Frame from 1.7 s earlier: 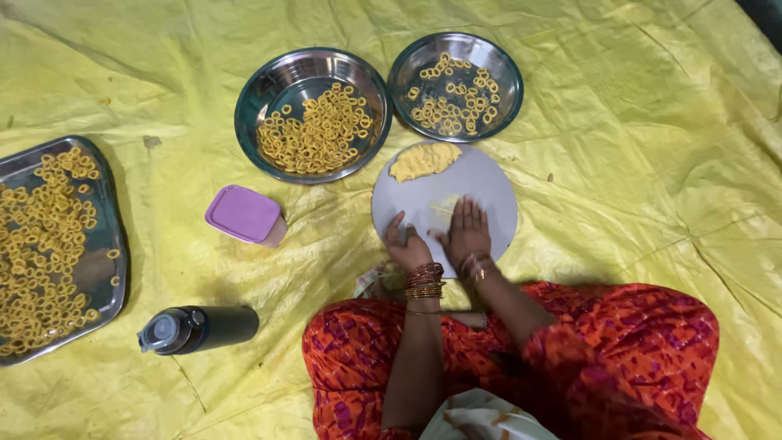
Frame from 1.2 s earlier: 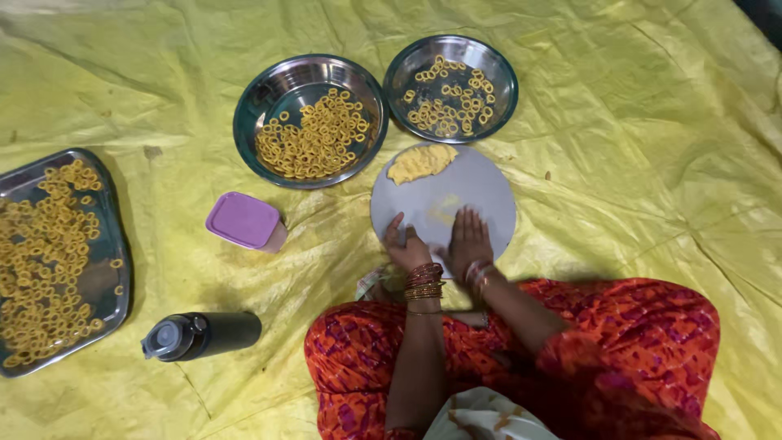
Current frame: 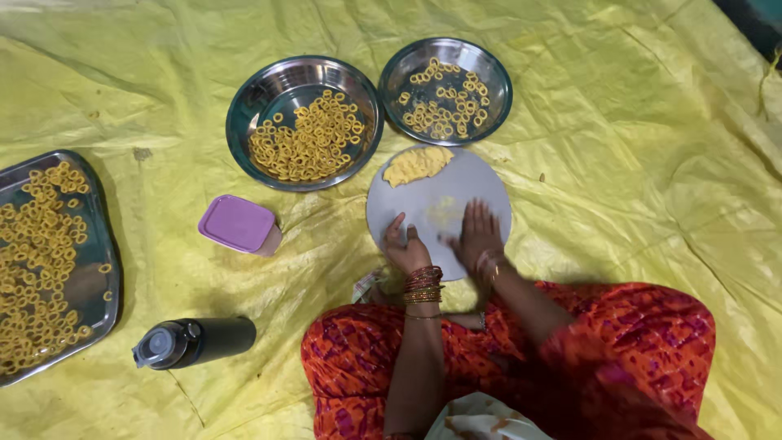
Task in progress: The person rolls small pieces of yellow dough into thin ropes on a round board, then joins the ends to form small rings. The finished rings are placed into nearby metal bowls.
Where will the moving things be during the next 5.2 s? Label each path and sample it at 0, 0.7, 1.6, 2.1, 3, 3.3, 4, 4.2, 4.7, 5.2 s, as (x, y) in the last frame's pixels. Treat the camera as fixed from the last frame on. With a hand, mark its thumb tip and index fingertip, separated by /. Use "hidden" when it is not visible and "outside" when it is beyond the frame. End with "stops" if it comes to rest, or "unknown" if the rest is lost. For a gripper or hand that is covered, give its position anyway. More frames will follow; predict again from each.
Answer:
thin yellow dough rope: (452, 220) (472, 214) (484, 205) (480, 208) (432, 218) (435, 220) (431, 208) (437, 220) stops
right hand: (445, 236)/(472, 201) (451, 243)/(486, 209) (442, 225)/(439, 217) (431, 222)/(431, 215) (448, 228)/(453, 203) (442, 260)/(457, 220) (437, 227)/(459, 196) (443, 254)/(456, 214) (440, 253)/(458, 216) (438, 245)/(461, 210)

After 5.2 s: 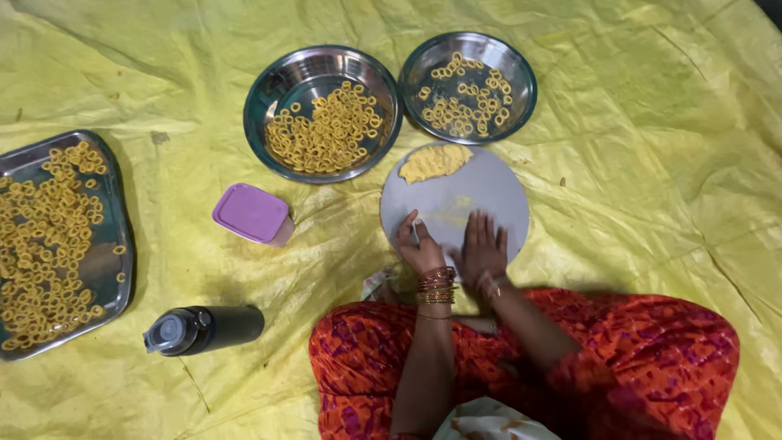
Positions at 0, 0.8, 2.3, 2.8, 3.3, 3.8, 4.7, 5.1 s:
thin yellow dough rope: (450, 220) (449, 237) (437, 224) (427, 216) (417, 222) (421, 223) stops
left hand: (420, 224)/(416, 214) (418, 222)/(416, 212) (407, 244)/(384, 226) (404, 239)/(382, 223) (405, 232)/(394, 224) (372, 240)/(357, 223) (389, 226)/(383, 216) (380, 233)/(376, 224)
right hand: (450, 247)/(476, 214) (453, 273)/(468, 231) (436, 251)/(452, 213) (427, 243)/(436, 209) (411, 246)/(429, 216) (415, 255)/(432, 218) (405, 241)/(408, 209) (399, 246)/(405, 211)

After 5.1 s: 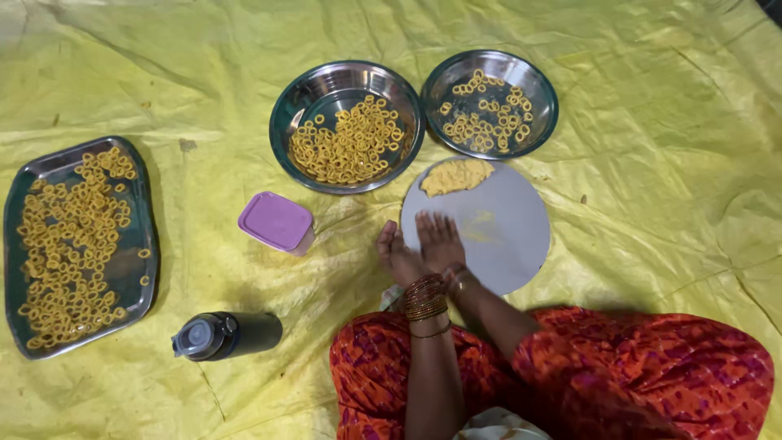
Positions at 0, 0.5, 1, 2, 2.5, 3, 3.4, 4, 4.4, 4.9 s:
thin yellow dough rope: (440, 232) (429, 239) (489, 239) (476, 236) (481, 239) (505, 241) (499, 233) (502, 263) (497, 256) (489, 247)
left hand: (396, 234)/(392, 225) (410, 228)/(402, 213) (478, 248)/(480, 241) (474, 232)/(470, 226) (480, 242)/(476, 230) (473, 242)/(463, 229) (476, 245)/(466, 230) (464, 237)/(465, 227) (456, 229)/(456, 221) (472, 247)/(481, 233)
right hand: (414, 249)/(420, 215) (441, 242)/(441, 237) (500, 238)/(497, 237) (492, 247)/(489, 240) (497, 245)/(491, 239) (511, 235)/(504, 227) (505, 238)/(502, 223) (497, 230)/(489, 231) (491, 192)/(496, 196) (498, 243)/(496, 244)

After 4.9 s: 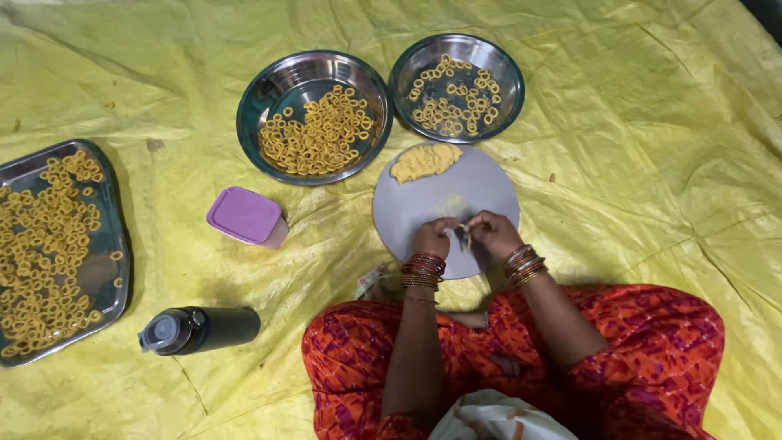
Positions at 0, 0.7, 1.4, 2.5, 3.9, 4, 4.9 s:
left hand: (447, 234)/(455, 219) (458, 232)/(457, 224) (457, 226)/(456, 219) (454, 226)/(449, 212) (462, 239)/(462, 235) (462, 238)/(463, 235) (459, 224)/(460, 220)

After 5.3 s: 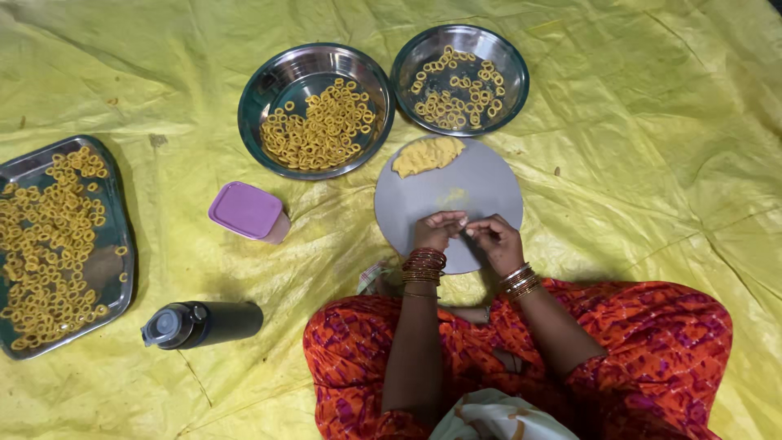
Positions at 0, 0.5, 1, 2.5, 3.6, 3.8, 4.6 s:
small piece of yellow dough: hidden hidden hidden hidden (449, 163) (449, 165) (470, 208)
left hand: (463, 222)/(464, 214) (464, 230)/(464, 219) (459, 229)/(451, 210) (438, 213)/(434, 205) (440, 172)/(438, 155) (443, 177)/(439, 157) (444, 223)/(415, 193)
right hand: (475, 234)/(471, 227) (477, 228)/(478, 222) (474, 231)/(466, 226) (444, 173)/(444, 143) (448, 172)/(452, 160) (450, 181)/(453, 170) (475, 218)/(474, 212)

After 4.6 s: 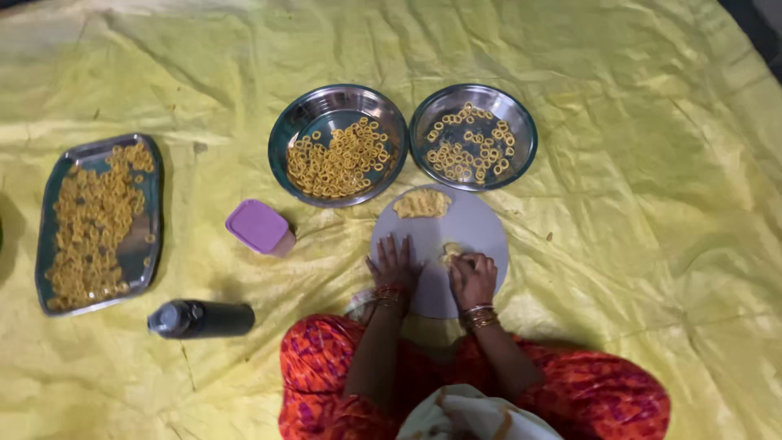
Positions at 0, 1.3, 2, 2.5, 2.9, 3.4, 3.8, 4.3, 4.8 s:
small piece of yellow dough: (451, 257) hidden hidden (445, 248) (450, 263) (473, 247) (474, 234) (486, 235) (468, 245)
left hand: (428, 265)/(405, 232) (416, 289)/(422, 247) (416, 318)/(421, 245) (419, 286)/(423, 248) (415, 318)/(423, 246) stops
right hand: (453, 267)/(454, 260) (448, 193)/(488, 168) (442, 219)/(473, 198) (431, 256)/(461, 226) (455, 273)/(455, 255) (473, 249)/(469, 236) (471, 236)/(473, 221) (488, 219)/(486, 228) (470, 255)/(464, 231)

